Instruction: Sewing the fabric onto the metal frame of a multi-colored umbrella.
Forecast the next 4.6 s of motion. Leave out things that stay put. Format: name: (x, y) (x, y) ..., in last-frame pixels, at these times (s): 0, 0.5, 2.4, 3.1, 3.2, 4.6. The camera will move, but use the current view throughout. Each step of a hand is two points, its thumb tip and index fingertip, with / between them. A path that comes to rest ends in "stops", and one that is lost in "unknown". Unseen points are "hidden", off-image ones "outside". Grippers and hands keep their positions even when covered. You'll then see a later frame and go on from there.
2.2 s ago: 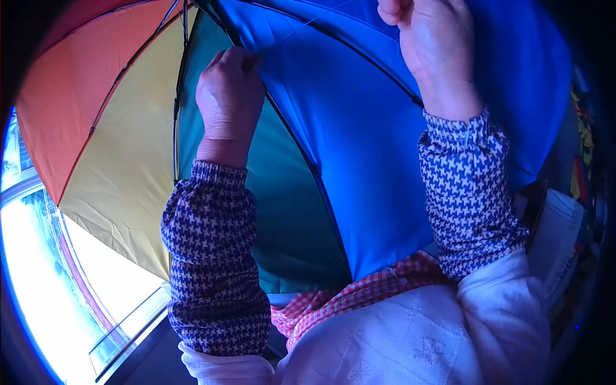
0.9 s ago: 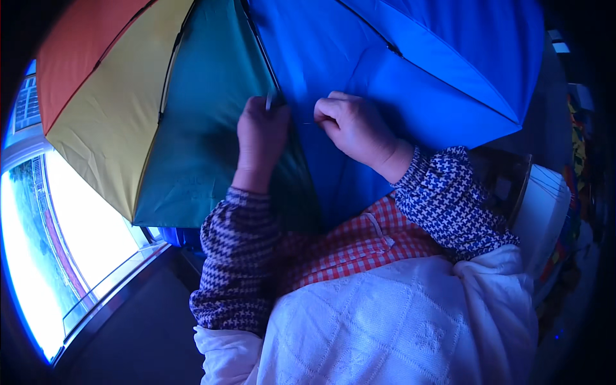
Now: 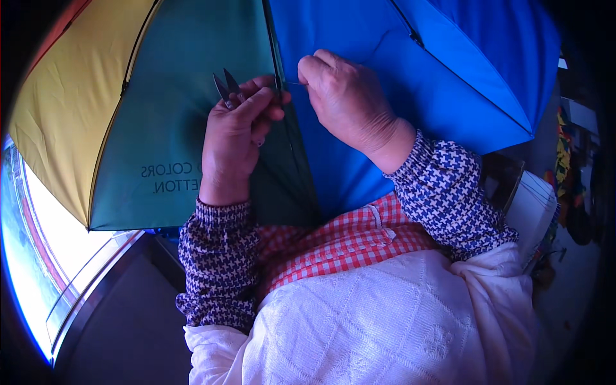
multi-colored umbrella: (279, 96) (273, 101) (293, 100) (281, 105) (280, 106) (287, 101)
small thread snips: (228, 90) (234, 86) (236, 82) (239, 78) (239, 78) (244, 77)
sewing needle with thread: (295, 84) (273, 80) (299, 77) (274, 74) (274, 74) (294, 68)
left hand: (265, 85)/(274, 80) (259, 72)/(274, 80) (269, 74)/(277, 71) (258, 70)/(270, 77) (257, 70)/(270, 78) (277, 71)/(284, 76)
right hand: (316, 78)/(312, 76) (311, 68)/(303, 63) (316, 74)/(322, 74) (330, 84)/(316, 66) (330, 86)/(317, 68) (318, 60)/(312, 63)

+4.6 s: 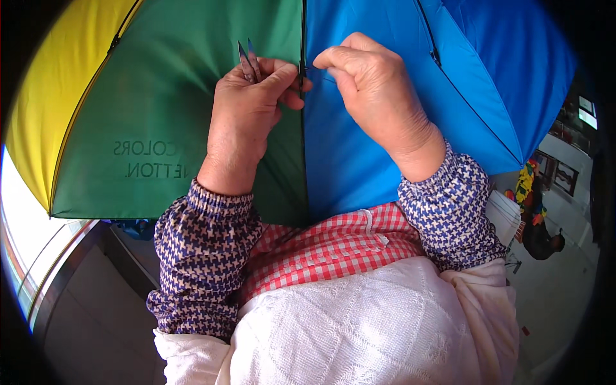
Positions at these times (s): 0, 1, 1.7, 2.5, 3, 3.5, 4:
multi-colored umbrella: (294, 101) (303, 91) (303, 85) (302, 72) (303, 67) (293, 39) (288, 27)
small thread snips: (250, 64) (300, 62) (258, 39) (289, 42) (283, 45) (285, 54) (287, 63)
sewing needle with thread: (310, 66) (404, 100) (302, 50) (349, 33) (380, 26) (387, 49) (392, 74)
left hand: (291, 66)/(296, 73) (296, 59)/(297, 50) (293, 44)/(291, 49) (288, 57)/(286, 47) (279, 53)/(281, 35) (142, 25)/(137, 15) (287, 61)/(267, 53)
right hand: (338, 65)/(332, 66) (427, 88)/(430, 98) (310, 56)/(310, 51) (426, 15)/(417, 19) (418, 8)/(409, 14) (465, 57)/(463, 61) (398, 84)/(400, 89)

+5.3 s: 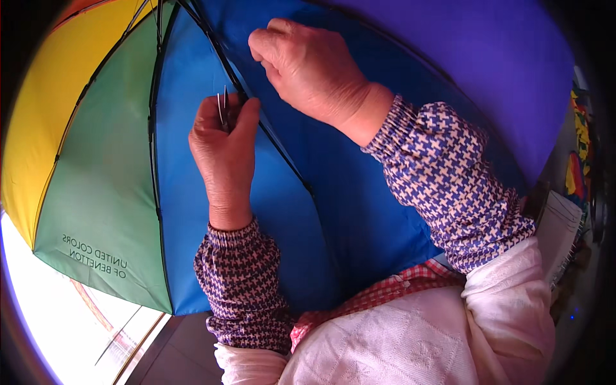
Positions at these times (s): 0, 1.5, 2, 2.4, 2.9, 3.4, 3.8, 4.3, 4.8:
multi-colored umbrella: (284, 140) (284, 148) (286, 149) (286, 149) (289, 153) (295, 155) (294, 161) (288, 161) (284, 162)
small thread snips: (224, 110) (210, 104) (209, 113) (207, 112) (216, 96) (199, 112) (221, 97) (225, 97) (221, 105)
sewing needle with thread: (252, 64) (236, 77) (248, 79) (257, 80) (245, 72) (224, 94) (256, 76) (258, 77) (270, 48)
left hand: (257, 103)/(245, 106) (237, 91)/(229, 87) (230, 95)/(219, 84) (226, 97)/(218, 85) (224, 90)/(221, 90) (220, 103)/(215, 104) (239, 86)/(235, 90) (241, 88)/(238, 91) (246, 91)/(222, 88)
right hand: (274, 57)/(270, 55) (252, 66)/(249, 67) (275, 59)/(272, 55) (274, 72)/(277, 74) (265, 68)/(258, 63) (284, 70)/(274, 59) (280, 51)/(267, 42) (273, 47)/(279, 57) (285, 32)/(294, 44)

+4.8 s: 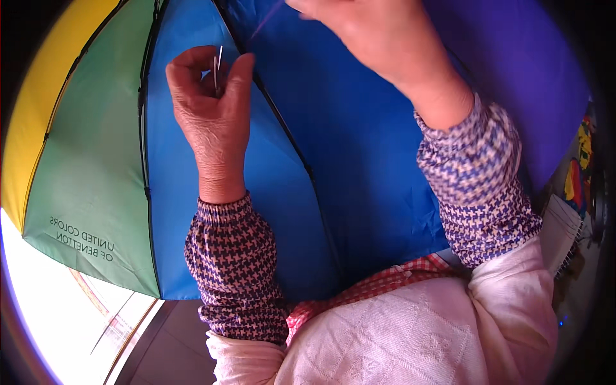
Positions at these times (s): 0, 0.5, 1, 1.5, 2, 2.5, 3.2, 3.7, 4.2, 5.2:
multi-colored umbrella: (284, 135) (284, 129) (303, 131) (295, 132) (302, 137) (301, 137) (300, 146) (302, 157) (302, 157) (267, 163)
small thread snips: (218, 73) (234, 63) (186, 54) (175, 62) (173, 58) (178, 65) (243, 47) (208, 39) (210, 82) (218, 150)
sewing needle with thread: (274, 10) (283, 43) (230, 44) (223, 45) (229, 50) (231, 56) hidden hidden hidden (273, 132)
left hand: (245, 59)/(219, 56) (252, 54)/(233, 44) (225, 47)/(229, 54) (212, 52)/(218, 57) (215, 49)/(222, 52) (216, 50)/(208, 52) (240, 51)/(233, 47) (203, 56)/(198, 40) (211, 76)/(225, 59) (249, 147)/(253, 139)
right hand: outside/(300, 6) outside (260, 54)/(253, 47) (263, 57)/(254, 46) (255, 60)/(249, 57) (252, 56)/(247, 51) outside outside outside (292, 121)/(289, 121)

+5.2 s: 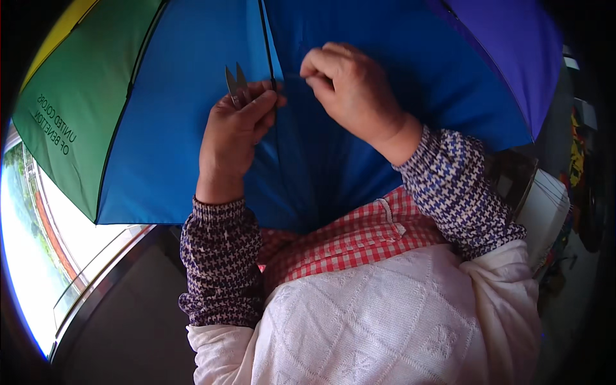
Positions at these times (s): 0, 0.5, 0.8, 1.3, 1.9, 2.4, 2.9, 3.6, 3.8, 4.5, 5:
multi-colored umbrella: (289, 101) (285, 99) (285, 104) (287, 107) (280, 110) (283, 113) (280, 114) (294, 110) (300, 108) (300, 114) (286, 120)
small thread snips: (238, 87) (227, 82) (227, 82) (243, 75) (238, 82) (233, 85) (230, 86) (227, 91) (225, 90) (228, 87) (222, 95)
sewing needle with thread: (297, 79) (293, 76) (295, 77) (288, 73) (275, 80) (273, 80) (279, 70) (300, 56) (294, 55) (275, 76) (266, 87)
left hand: (270, 88)/(275, 84) (261, 83)/(268, 75) (263, 83)/(268, 75) (277, 74)/(281, 76) (258, 72)/(274, 78) (255, 77)/(268, 83) (259, 74)/(271, 78) (261, 82)/(268, 76) (258, 84)/(267, 76) (261, 80)/(266, 78) (244, 83)/(262, 92)
right hand: (317, 73)/(316, 71) (313, 76)/(312, 74) (316, 72)/(315, 72) (303, 68)/(302, 67) (309, 64)/(300, 56) (307, 66)/(299, 62) (299, 67)/(292, 65) (315, 53)/(315, 54) (310, 55)/(309, 56) (293, 69)/(291, 68) (310, 76)/(300, 65)

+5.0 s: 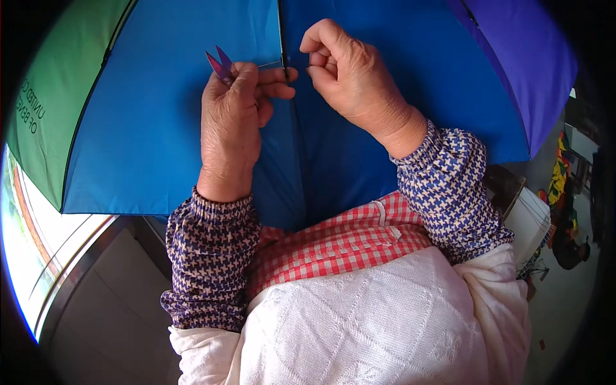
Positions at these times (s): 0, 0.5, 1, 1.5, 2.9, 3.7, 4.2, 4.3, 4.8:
multi-colored umbrella: (289, 101) (285, 102) (291, 105) (290, 104) (294, 101) (294, 101) (320, 35) (321, 31) outside
small thread snips: (221, 66) (228, 66) (228, 65) (227, 66) (232, 106) (292, 63) (298, 53) (299, 51) (307, 37)
sewing needle with thread: (270, 64) (292, 62) (295, 59) (286, 63) hidden (332, 37) (324, 47) (324, 47) hidden
left hand: (248, 57)/(264, 70) (264, 58)/(277, 65) (267, 60)/(277, 66) (268, 62)/(275, 68) (246, 138)/(241, 107) (280, 74)/(279, 58) (290, 71)/(288, 70) (289, 71)/(288, 70) (297, 48)/(302, 44)
right hand: (316, 61)/(309, 48) (309, 61)/(303, 44) (309, 47)/(306, 42) (309, 62)/(300, 58) outside (347, 18)/(341, 19) (338, 28)/(335, 31) (338, 29)/(335, 32) (346, 32)/(345, 35)

